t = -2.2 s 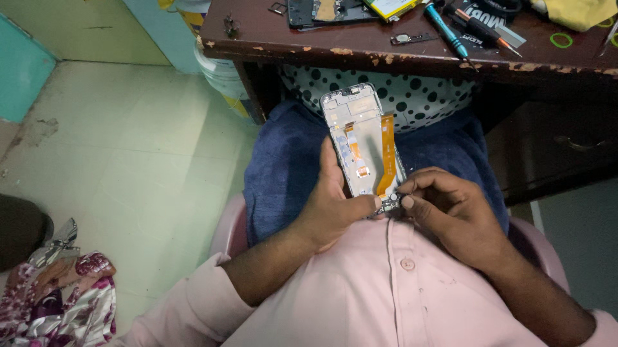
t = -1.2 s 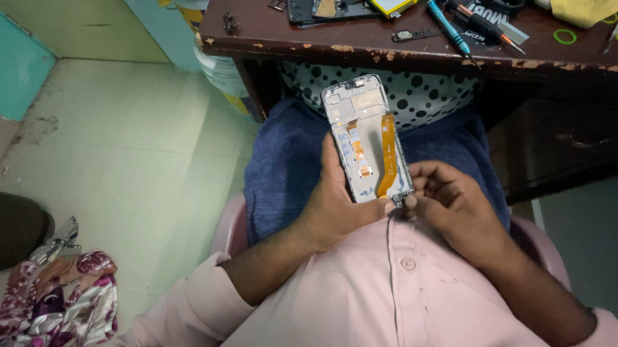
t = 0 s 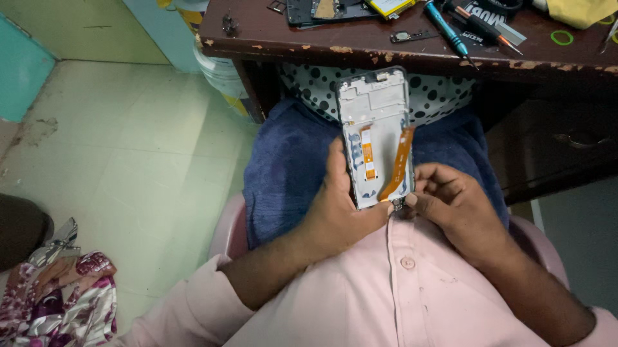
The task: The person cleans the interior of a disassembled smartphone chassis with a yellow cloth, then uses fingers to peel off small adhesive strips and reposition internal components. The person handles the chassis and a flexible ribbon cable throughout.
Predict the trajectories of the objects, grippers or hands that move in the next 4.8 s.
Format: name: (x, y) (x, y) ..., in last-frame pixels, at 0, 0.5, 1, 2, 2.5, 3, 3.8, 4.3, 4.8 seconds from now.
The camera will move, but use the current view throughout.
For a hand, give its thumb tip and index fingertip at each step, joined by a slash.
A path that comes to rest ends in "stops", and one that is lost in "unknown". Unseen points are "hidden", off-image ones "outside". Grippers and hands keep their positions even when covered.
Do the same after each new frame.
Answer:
right hand: (411, 199)/(405, 186) (415, 197)/(404, 189) (416, 195)/(415, 182) (419, 195)/(418, 176) (418, 193)/(416, 188) (417, 191)/(409, 187) (407, 198)/(391, 186) (406, 198)/(396, 187) (405, 199)/(392, 184)

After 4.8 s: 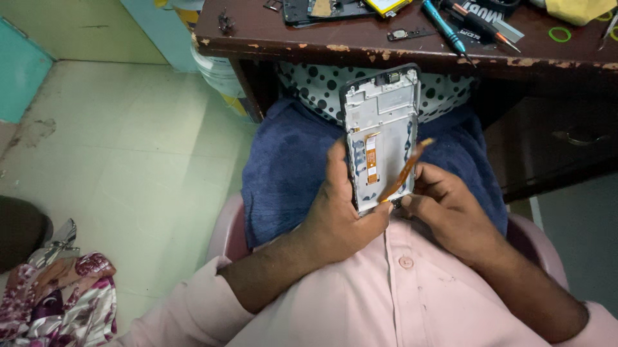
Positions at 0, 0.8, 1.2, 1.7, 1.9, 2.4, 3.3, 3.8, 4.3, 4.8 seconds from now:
open smartphone chassis with orange ribbon cables: (381, 140) (380, 139) (373, 137) (371, 135) (371, 135) (372, 136) (361, 140) (363, 138) (373, 139) (364, 139)
left hand: (385, 206)/(359, 136) (387, 206)/(355, 134) (385, 202)/(354, 133) (385, 201)/(351, 131) (384, 202)/(351, 131) (385, 202)/(352, 132) (384, 191)/(359, 150) (383, 195)/(359, 152) (385, 200)/(364, 155) (383, 195)/(360, 152)

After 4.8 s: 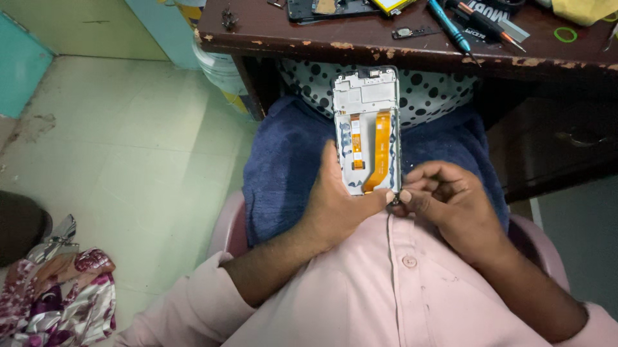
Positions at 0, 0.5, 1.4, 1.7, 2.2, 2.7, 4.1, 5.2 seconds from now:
open smartphone chassis with orange ribbon cables: (368, 136) (371, 135) (383, 136) (383, 135) (382, 139) (384, 140) (404, 146) (416, 152)
left hand: (387, 192)/(365, 149) (387, 194)/(362, 152) (391, 195)/(367, 153) (390, 193)/(353, 138) (394, 199)/(358, 138) (393, 199)/(358, 139) (395, 211)/(368, 142) (396, 217)/(373, 146)
right hand: (411, 194)/(407, 181) (412, 189)/(406, 174) (404, 198)/(397, 181) (407, 197)/(408, 180) (409, 198)/(401, 187) (409, 197)/(402, 188) (416, 201)/(417, 201) (440, 178)/(433, 176)

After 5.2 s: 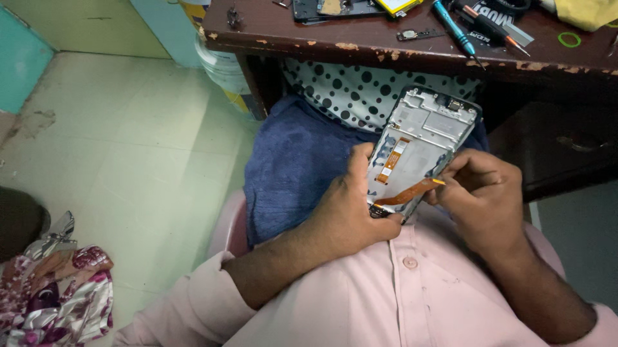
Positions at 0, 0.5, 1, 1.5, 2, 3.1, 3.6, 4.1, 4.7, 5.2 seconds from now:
open smartphone chassis with orange ribbon cables: (418, 154) (422, 157) (424, 158) (426, 159) (428, 160) (378, 131) (373, 134) (381, 135) (367, 148) (362, 152)
left hand: (398, 219)/(376, 148) (398, 223)/(378, 152) (398, 225)/(382, 154) (399, 225)/(385, 154) (400, 223)/(387, 153) (386, 189)/(363, 140) (384, 191)/(359, 143) (388, 199)/(362, 145) (398, 214)/(395, 188) (398, 212)/(395, 182)
right hand: (442, 180)/(436, 178) (449, 179)/(445, 180) (457, 175)/(453, 177) (466, 169)/(462, 175) (476, 161)/(468, 179) (414, 187)/(410, 172) (420, 186)/(407, 172) (419, 185)/(408, 178) (419, 188)/(404, 178) (421, 188)/(404, 174)

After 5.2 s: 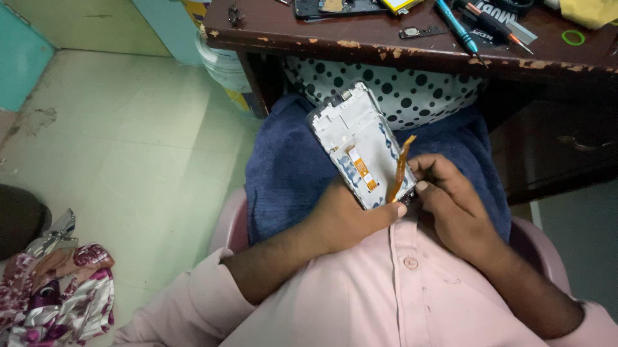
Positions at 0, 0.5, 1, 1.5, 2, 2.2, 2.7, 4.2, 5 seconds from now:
open smartphone chassis with orange ribbon cables: (364, 150) (361, 149) (361, 151) (358, 152) (353, 152) (352, 154) (355, 154) (353, 143) (362, 131)
small black speaker cover plate: (422, 32) (422, 32) (422, 32) (422, 32) (422, 32) (422, 32) (422, 32) (423, 196) (416, 190)
left hand: (399, 211)/(396, 180) (395, 206)/(397, 176) (392, 196)/(394, 175) (396, 200)/(394, 174) (385, 185)/(379, 154) (362, 156)/(371, 146) (359, 154)/(374, 145) (366, 179)/(358, 143) (380, 204)/(361, 131)
right hand: (422, 186)/(405, 173) (418, 186)/(401, 175) (417, 184)/(401, 174) (414, 183)/(402, 174) (409, 182)/(404, 162) (408, 183)/(401, 169) (428, 136)/(426, 122) (435, 202)/(445, 172) (440, 180)/(436, 167)

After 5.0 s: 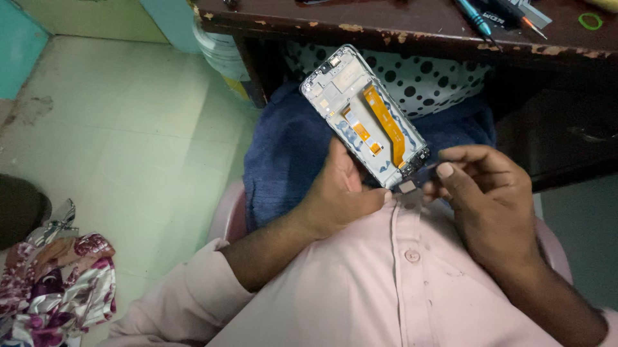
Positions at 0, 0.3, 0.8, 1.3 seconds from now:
left hand: (383, 194)/(364, 118) (390, 198)/(372, 124) (390, 198)/(375, 124) (397, 198)/(373, 126)
right hand: (446, 169)/(442, 156) (441, 168)/(436, 156) (432, 173)/(428, 160) (437, 170)/(439, 151)

